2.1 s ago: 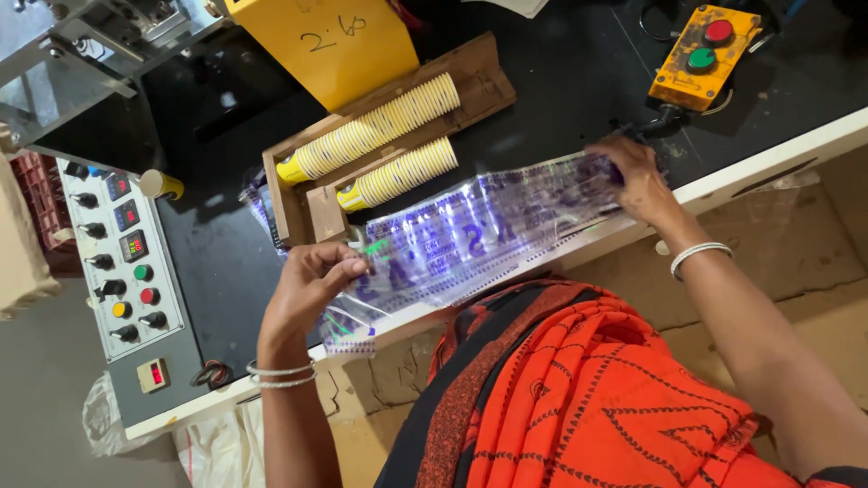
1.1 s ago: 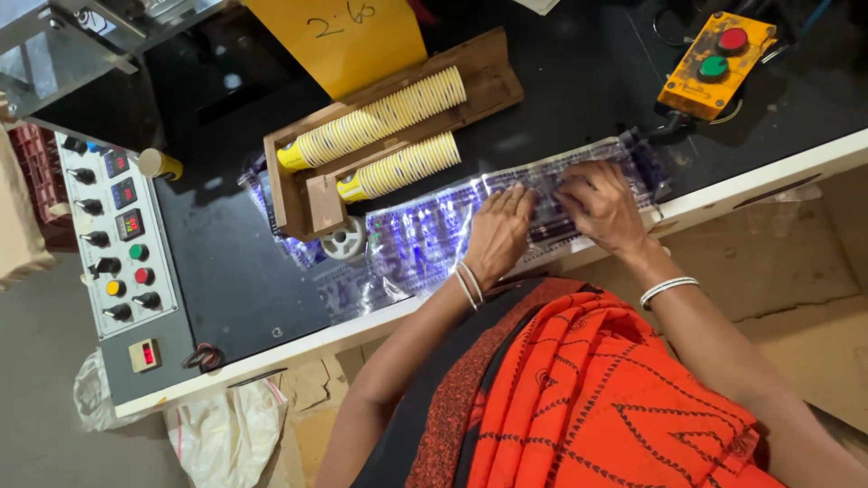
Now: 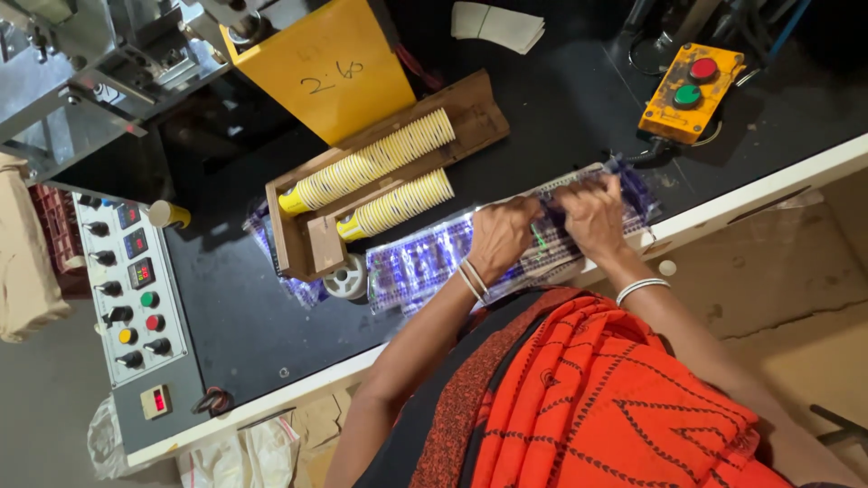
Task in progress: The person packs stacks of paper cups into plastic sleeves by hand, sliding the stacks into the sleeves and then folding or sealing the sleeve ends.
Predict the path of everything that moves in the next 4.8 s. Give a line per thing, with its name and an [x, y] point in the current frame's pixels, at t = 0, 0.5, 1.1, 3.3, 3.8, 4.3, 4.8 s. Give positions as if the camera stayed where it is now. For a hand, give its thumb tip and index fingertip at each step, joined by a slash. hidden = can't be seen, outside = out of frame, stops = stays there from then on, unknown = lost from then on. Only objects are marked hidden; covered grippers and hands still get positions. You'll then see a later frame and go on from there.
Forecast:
clear plastic sleeve with purple print: [522, 230] [524, 224] [551, 225] [384, 204] [371, 233] [388, 268] [435, 307]
clear plastic sleeve with purple print: hidden hidden hidden hidden hidden [440, 260] [488, 335]
left hand: [524, 216]/[530, 214] [517, 252]/[519, 263] [552, 205]/[554, 205] [273, 190]/[324, 90] [366, 220]/[361, 180] [367, 241]/[372, 242] [386, 325]/[364, 334]
right hand: [569, 190]/[557, 196] [559, 203]/[554, 208] [573, 201]/[564, 175] [410, 72]/[396, 68] [372, 170]/[339, 132] [471, 210]/[456, 202] [511, 233]/[545, 259]

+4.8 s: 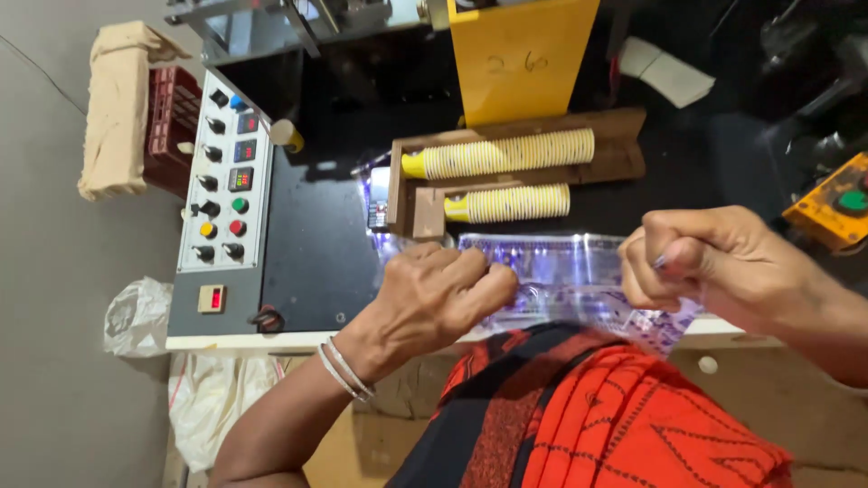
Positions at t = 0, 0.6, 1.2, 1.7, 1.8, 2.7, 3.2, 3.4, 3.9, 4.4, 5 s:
clear plastic sleeve with purple print: [570, 287] [414, 194] [544, 244] [556, 266] [565, 259] [574, 275] [567, 277] [564, 257] [575, 268] [565, 268] [559, 267]
clear plastic sleeve with purple print: [658, 319] [638, 225] [657, 223] [674, 221] stops
left hand: [516, 286]/[485, 288] [403, 149]/[415, 145] [479, 213]/[482, 215] [547, 214]/[551, 232] [545, 216]/[549, 232] [578, 295]/[575, 271] [564, 253]/[567, 230] [548, 228]/[539, 228] [569, 234]/[559, 225] [565, 231]/[560, 230] [554, 224]/[553, 221]
right hand: [685, 244]/[695, 284] [683, 194]/[658, 128] [590, 218]/[591, 219] [557, 232]/[564, 213] [573, 227]/[576, 215] [577, 235]/[580, 234] [576, 252]/[587, 221] [598, 251]/[617, 249] [584, 234]/[586, 218] [578, 242]/[578, 224] [568, 230]/[568, 218]

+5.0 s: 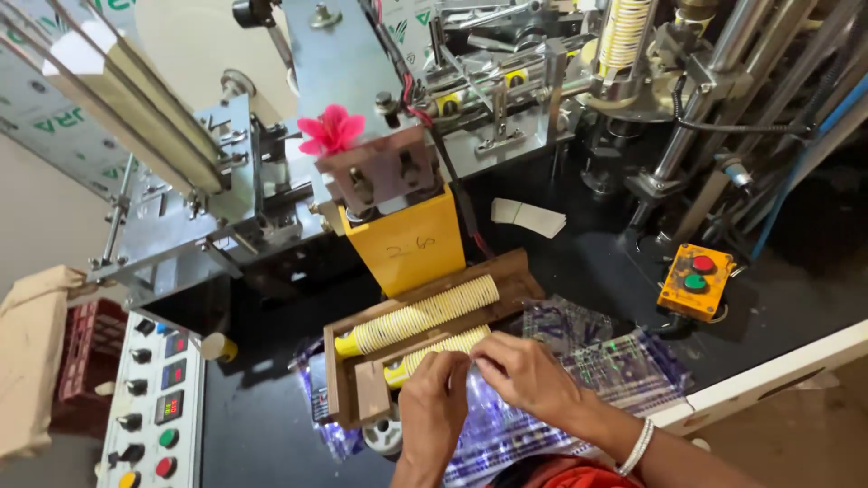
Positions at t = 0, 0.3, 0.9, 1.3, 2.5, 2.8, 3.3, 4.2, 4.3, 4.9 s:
clear plastic sleeve with purple print: [481, 400] [480, 401] [479, 422] [480, 415] [425, 348] [422, 328] [418, 297] [551, 358] [554, 347] [588, 368]
long stack of yellow paper cups: [419, 316] [419, 316] [419, 316] [419, 316] [473, 333] [508, 374] [500, 398] [548, 361] [550, 351] [589, 395]
left hand: [465, 362]/[463, 360] [470, 374]/[465, 378] [469, 396]/[467, 397] [462, 383]/[460, 379] [401, 309]/[395, 313] [423, 294]/[418, 285] [411, 270]/[415, 261] [585, 373]/[580, 374] [634, 405]/[626, 397] [530, 315]/[532, 314]
right hand: [479, 364]/[476, 353] [477, 368]/[475, 359] [477, 396]/[472, 388] [476, 382]/[467, 369] [524, 344]/[491, 357] [482, 299]/[456, 296] [469, 314]/[445, 319] [618, 443]/[577, 416] [628, 434]/[596, 396] [671, 378]/[656, 345]

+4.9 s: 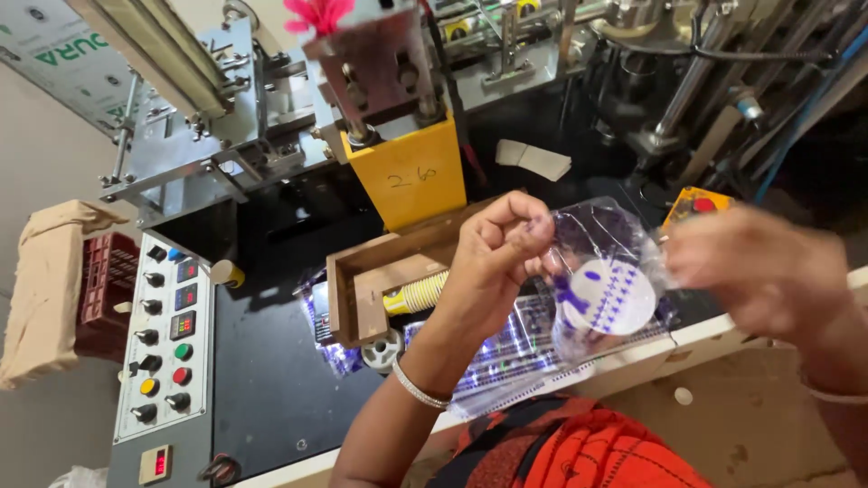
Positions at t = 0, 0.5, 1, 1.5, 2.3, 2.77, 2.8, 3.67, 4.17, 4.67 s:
clear plastic sleeve with purple print: [601, 278] [646, 313] [654, 121] [596, 242] [538, 313] [558, 314] [559, 315] [558, 359] [680, 321] hidden
long stack of yellow paper cups: [601, 301] [650, 323] [649, 101] [593, 246] [537, 317] [558, 317] [559, 317] [559, 366] [683, 320] hidden
left hand: [546, 227]/[548, 228] [598, 292]/[599, 273] [627, 273]/[609, 275] [582, 158]/[597, 197] [547, 274]/[541, 263] [550, 277]/[544, 262] [549, 275]/[546, 259] [527, 330]/[537, 320] [569, 318]/[567, 318] [374, 351]/[372, 329]
right hand: [684, 288]/[674, 254] [695, 288]/[690, 273] [773, 235]/[768, 224] [718, 203]/[682, 187] [572, 276]/[571, 264] [532, 337]/[553, 283] [532, 337]/[558, 280] [588, 353]/[595, 338] [657, 363]/[652, 339] unknown

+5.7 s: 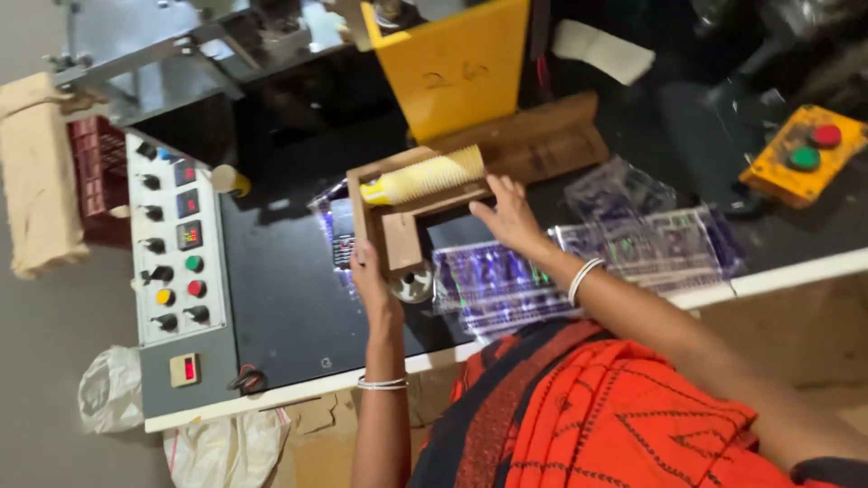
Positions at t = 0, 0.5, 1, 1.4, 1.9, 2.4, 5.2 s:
clear plastic sleeve with purple print: [618, 192] [612, 200] [601, 210] [534, 240] [528, 268] [543, 275] [411, 307]
left hand: [364, 245]/[361, 238] [509, 241]/[506, 224] [529, 215]/[521, 187] [505, 190]/[487, 195] [522, 222]/[497, 232] [538, 243]/[526, 247] [389, 303]/[384, 306]
right hand: [480, 207]/[495, 171] [608, 219]/[626, 196] [575, 221]/[576, 216] [573, 244]/[569, 218] [536, 252]/[549, 224] [550, 230]/[560, 211] outside

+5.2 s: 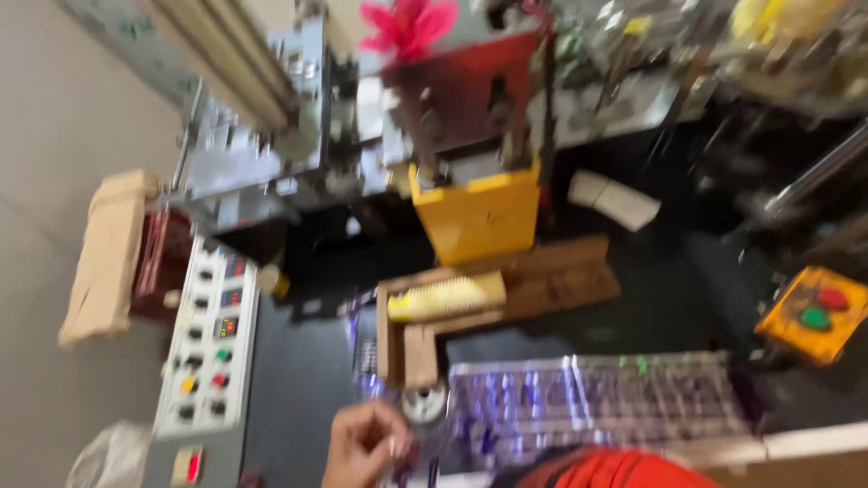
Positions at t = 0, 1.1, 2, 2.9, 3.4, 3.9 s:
clear plastic sleeve with purple print: [427, 461] [434, 425] [432, 410] [472, 402] [472, 387] [435, 390]
short stack of yellow paper cups: [448, 297] [448, 297] [448, 297] [428, 299] stops
few nested yellow paper cups: hidden hidden hidden [547, 276] [561, 271] [601, 315]
left hand: [403, 441]/[398, 442] [405, 424]/[401, 423] [429, 395]/[425, 396] [510, 323]/[510, 320] [513, 303]/[517, 304] [415, 325]/[410, 328]

